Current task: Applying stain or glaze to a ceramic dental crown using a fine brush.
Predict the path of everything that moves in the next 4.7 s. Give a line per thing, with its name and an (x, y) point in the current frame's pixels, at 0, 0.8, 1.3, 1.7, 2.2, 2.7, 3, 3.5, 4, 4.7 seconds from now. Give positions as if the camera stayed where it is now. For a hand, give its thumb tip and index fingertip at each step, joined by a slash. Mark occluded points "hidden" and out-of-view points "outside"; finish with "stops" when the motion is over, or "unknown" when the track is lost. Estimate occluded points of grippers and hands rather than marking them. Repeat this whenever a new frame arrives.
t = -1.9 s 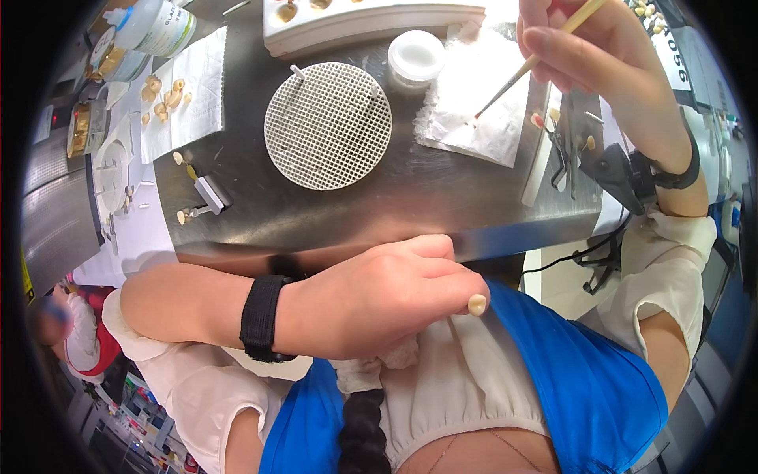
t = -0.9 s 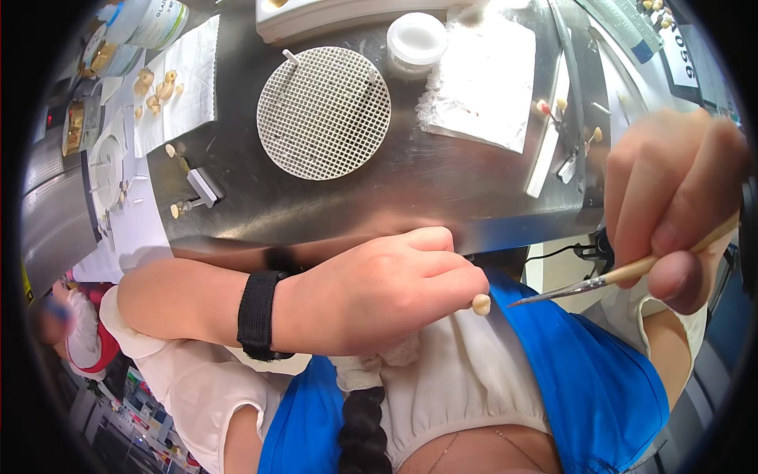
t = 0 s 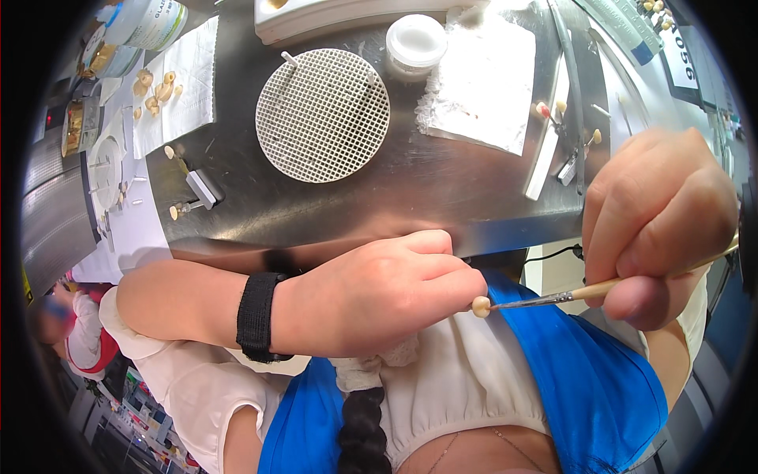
fine brush with light wooden handle: (616, 286) (614, 291) (606, 115) (570, 36) (637, 138) (619, 298) (616, 298) (621, 293) (617, 299) (619, 299)
right hand: (598, 340)/(633, 269) (595, 341)/(636, 271) (608, 111)/(574, 22) (544, 49)/(562, 54) (639, 128)/(621, 66) (612, 352)/(638, 279) (603, 358)/(627, 280) (623, 354)/(642, 277) (614, 361)/(631, 286) (613, 343)/(639, 280)

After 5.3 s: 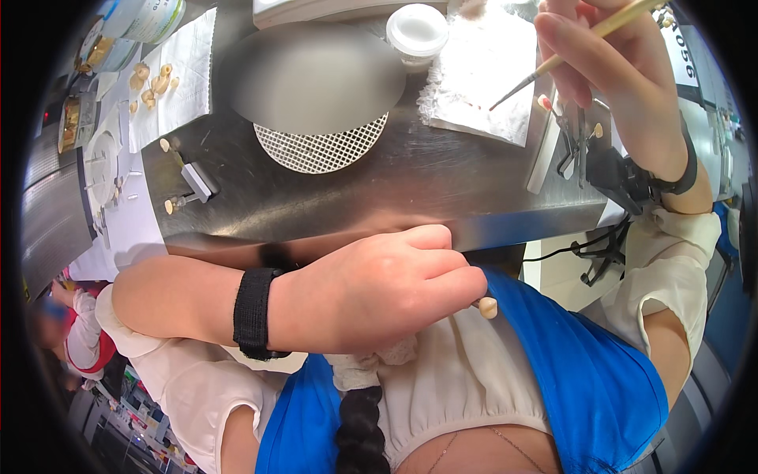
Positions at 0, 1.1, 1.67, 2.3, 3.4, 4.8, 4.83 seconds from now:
ceramic dental crown on a holder: (488, 308) (492, 305) (486, 281) (475, 247) (421, 239) (441, 293) (441, 295)
fine brush with light wooden handle: (574, 47) (622, 279) (707, 116) (584, 113) hidden hidden hidden
dark-handled needle-tip brush: (570, 90) (570, 90) (570, 90) (570, 90) hidden (521, 21) (517, 18)
left hand: (432, 310)/(456, 299) (438, 308)/(458, 293) (449, 301)/(458, 297) (452, 280)/(465, 290) (400, 277)/(415, 280) (392, 293)/(409, 289) (393, 294)/(408, 289)
right hand: (563, 30)/(594, 63) (629, 351)/(641, 258) (717, 115)/(694, 105) (604, 98)/(587, 75) unknown

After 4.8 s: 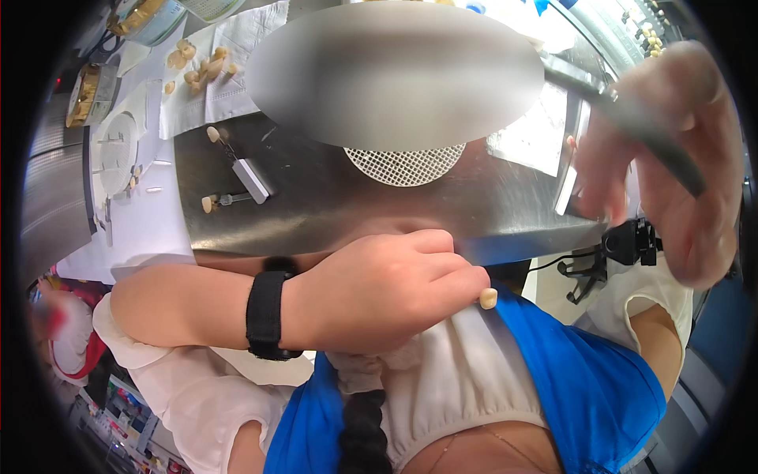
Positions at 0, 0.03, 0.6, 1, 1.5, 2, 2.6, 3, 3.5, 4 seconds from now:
dark-handled needle-tip brush: (610, 104) (609, 102) (639, 292) (636, 292) (633, 292) (640, 296) (632, 297) (655, 193) (596, 13) (591, 19)
right hand: (702, 232)/(613, 68) (676, 250)/(596, 87) (568, 316)/(602, 281) (564, 320)/(599, 288) (564, 317)/(597, 284) (574, 323)/(603, 289) (566, 324)/(596, 292) (610, 218)/(635, 182) (562, 1)/outside (539, 0)/outside

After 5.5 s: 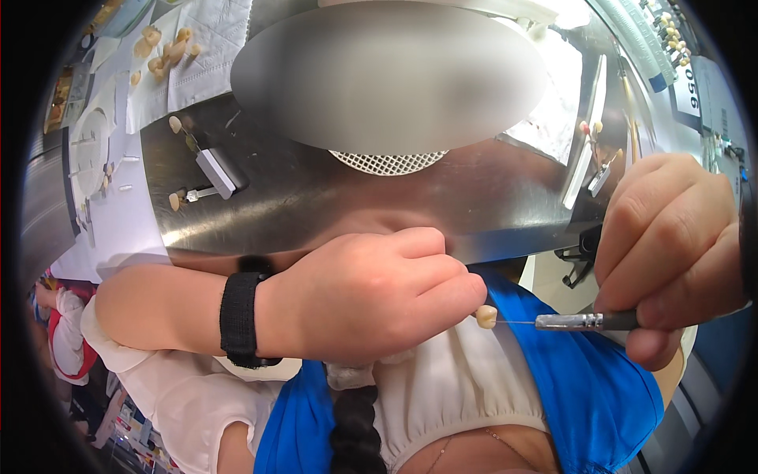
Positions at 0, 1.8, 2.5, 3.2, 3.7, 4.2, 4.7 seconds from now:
ceramic dental crown on a holder: (486, 316) (488, 318) (488, 316) (488, 315) (481, 293) stops
dark-handled needle-tip brush: (640, 319) (644, 319) (635, 325) (634, 329) (676, 68) outside outside
right hand: (617, 366)/(655, 303) (608, 358)/(651, 309) (610, 364)/(656, 318) (615, 365)/(655, 315) (671, 75)/(627, 42) outside outside

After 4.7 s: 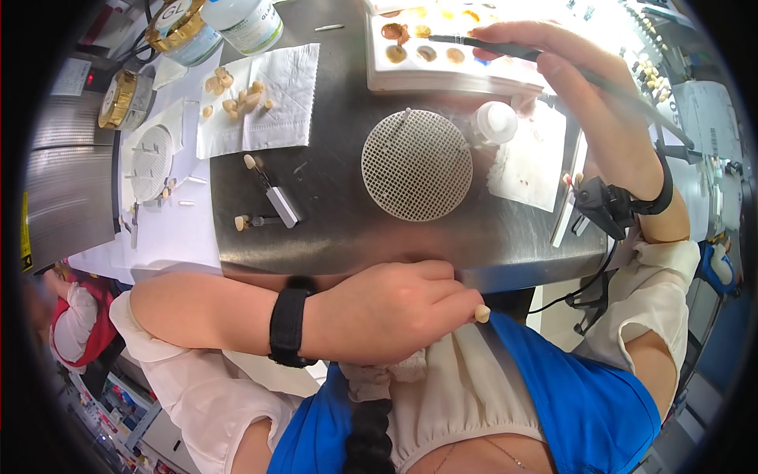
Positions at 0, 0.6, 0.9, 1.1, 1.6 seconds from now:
dark-handled needle-tip brush: (559, 64) (616, 303) (608, 307) (602, 306) (600, 308)
right hand: (548, 56)/(493, 41) (585, 323)/(617, 292) (582, 328)/(608, 295) (572, 330)/(599, 297) (570, 330)/(597, 299)

